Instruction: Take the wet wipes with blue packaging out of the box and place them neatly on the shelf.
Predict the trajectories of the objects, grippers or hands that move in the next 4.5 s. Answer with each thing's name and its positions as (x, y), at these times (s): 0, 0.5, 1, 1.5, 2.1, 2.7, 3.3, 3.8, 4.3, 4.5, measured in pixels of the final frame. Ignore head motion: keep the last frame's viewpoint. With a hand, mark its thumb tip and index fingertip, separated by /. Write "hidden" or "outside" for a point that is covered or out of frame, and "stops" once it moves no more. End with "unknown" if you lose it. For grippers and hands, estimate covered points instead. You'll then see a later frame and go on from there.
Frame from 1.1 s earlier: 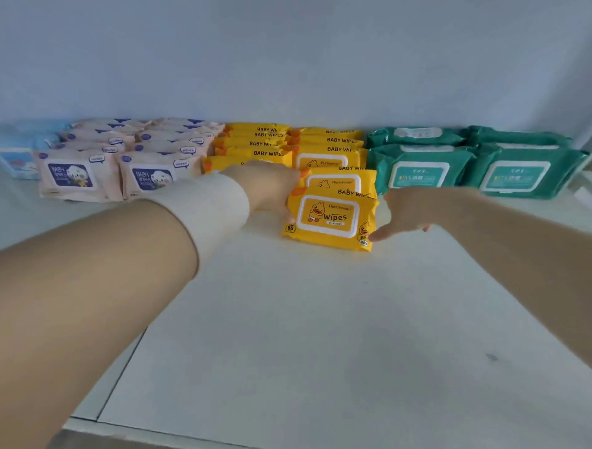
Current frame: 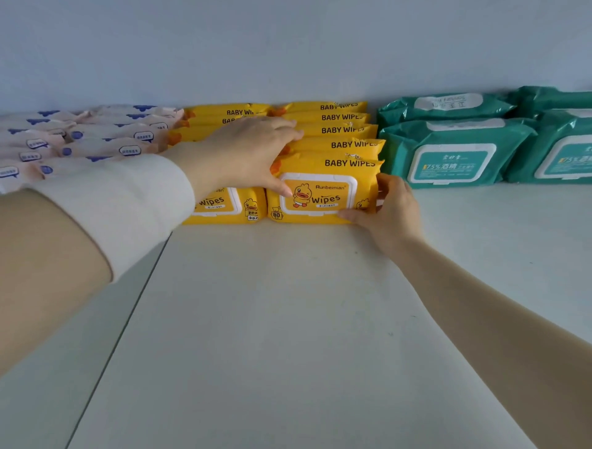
yellow baby wipes pack: (322, 191) (320, 191) (352, 191) stops
left hand: (294, 194)/(305, 125) (294, 193)/(303, 121) (400, 163)/(404, 124) (446, 228)/(423, 200) (417, 148)/(413, 97) (421, 152)/(415, 104) (540, 215)/(501, 191) (569, 145)/(561, 89) (566, 145)/(554, 94) (563, 147)/(554, 96)
right hand: (337, 212)/(373, 176) (331, 205)/(359, 174) (449, 222)/(468, 192) (553, 239)/(558, 208) (465, 155)/(491, 151) (464, 167)/(483, 170) outside outside (591, 161)/outside outside

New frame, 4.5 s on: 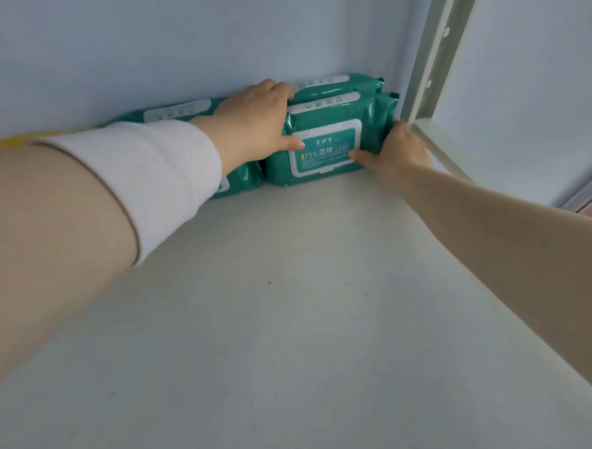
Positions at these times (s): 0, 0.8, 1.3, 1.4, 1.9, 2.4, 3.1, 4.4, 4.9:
left hand: (305, 146)/(290, 94) outside unknown
right hand: (350, 151)/(386, 127) (113, 433)/(209, 346) unknown

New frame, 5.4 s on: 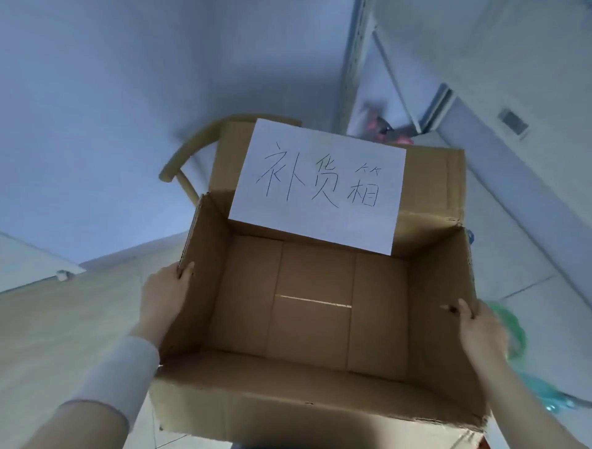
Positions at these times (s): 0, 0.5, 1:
open cardboard box with paper label: (316, 298) (277, 235) (272, 229)
left hand: (190, 260)/(188, 273) (161, 237)/(164, 252) (176, 242)/(177, 259)
right hand: (463, 299)/(467, 309) (376, 182)/(379, 194) (342, 171)/(347, 179)

